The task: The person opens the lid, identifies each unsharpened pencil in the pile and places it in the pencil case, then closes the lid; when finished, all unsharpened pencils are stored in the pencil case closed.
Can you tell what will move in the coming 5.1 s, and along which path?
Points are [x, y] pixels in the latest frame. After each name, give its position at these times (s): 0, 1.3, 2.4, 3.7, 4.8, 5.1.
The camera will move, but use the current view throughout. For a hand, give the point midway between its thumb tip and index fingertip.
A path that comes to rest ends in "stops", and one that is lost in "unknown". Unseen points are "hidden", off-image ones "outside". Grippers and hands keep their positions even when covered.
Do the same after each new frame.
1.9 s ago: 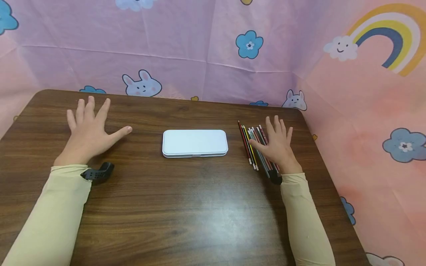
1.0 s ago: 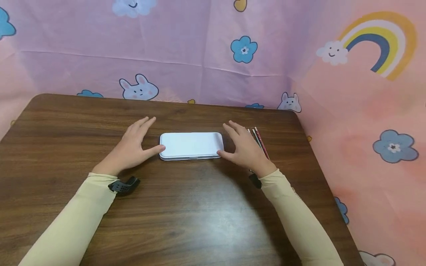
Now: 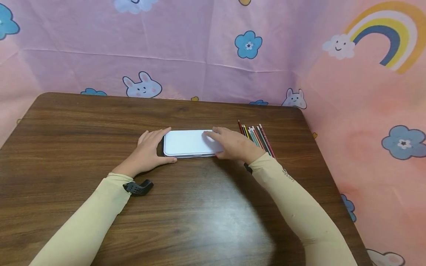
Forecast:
right hand: [203, 145] [204, 147] [208, 141] [215, 116] [251, 126] [262, 139]

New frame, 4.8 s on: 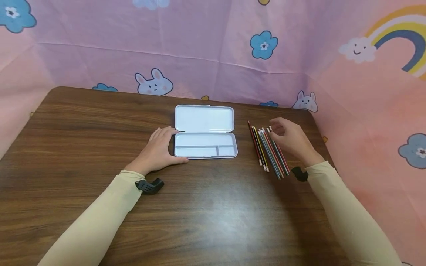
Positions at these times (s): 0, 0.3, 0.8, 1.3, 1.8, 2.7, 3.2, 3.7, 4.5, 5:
red unsharpened pencil: [280, 151] [280, 151] [280, 151] [280, 149] [281, 148] [285, 139] [277, 132] [261, 130] [226, 135] [208, 140]
right hand: [262, 128] [273, 141] [277, 153] [276, 153] [278, 156] [284, 151] [278, 145] [265, 141] [235, 141] [215, 141]

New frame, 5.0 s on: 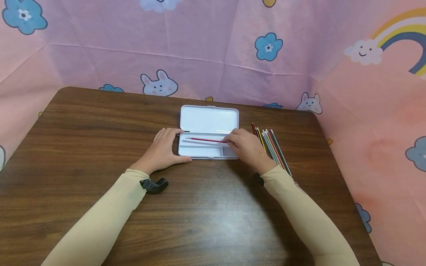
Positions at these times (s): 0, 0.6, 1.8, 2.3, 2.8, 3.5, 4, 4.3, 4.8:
right hand: [219, 142] [213, 141] [213, 143] [213, 143] [215, 140] [255, 135] [274, 141] [279, 146] [280, 157]

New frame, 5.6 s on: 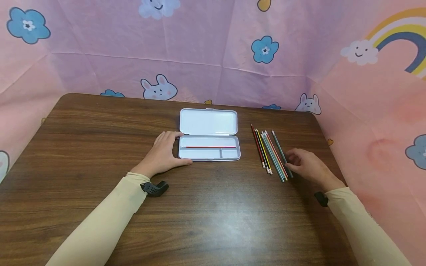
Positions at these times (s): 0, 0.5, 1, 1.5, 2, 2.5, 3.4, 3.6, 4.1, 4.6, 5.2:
green unsharpened pencil: [283, 154] [286, 155] [286, 154] [285, 147] [269, 141] [246, 137] [214, 138] [210, 141] [208, 142] stops
right hand: [279, 161] [282, 163] [287, 162] [287, 156] [272, 150] [252, 145] [222, 141] [217, 142] [213, 142] stops

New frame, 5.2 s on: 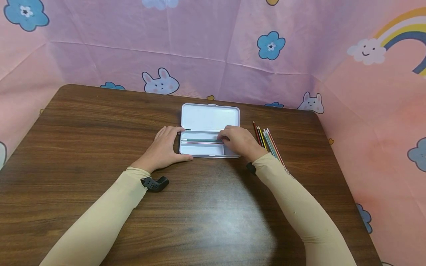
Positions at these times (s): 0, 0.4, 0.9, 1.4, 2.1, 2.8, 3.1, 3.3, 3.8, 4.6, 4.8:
red unsharpened pencil: [278, 151] [278, 151] [278, 151] [278, 151] [278, 151] [279, 153] [281, 152] [283, 151] [284, 151] [286, 146] [284, 138]
right hand: [213, 139] [212, 140] [212, 139] [238, 134] [275, 151] [275, 157] [278, 156] [279, 157] [280, 159] [285, 154] [284, 149]

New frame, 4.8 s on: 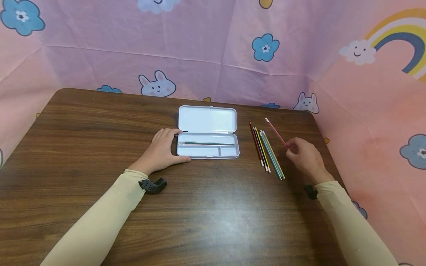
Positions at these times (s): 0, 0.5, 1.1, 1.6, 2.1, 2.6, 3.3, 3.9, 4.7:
red unsharpened pencil: [280, 138] [257, 129] [229, 133] [210, 138] [206, 138] stops
right hand: [281, 149] [260, 138] [234, 139] [216, 139] [210, 139] [209, 140] [210, 140] [217, 140] [268, 154]

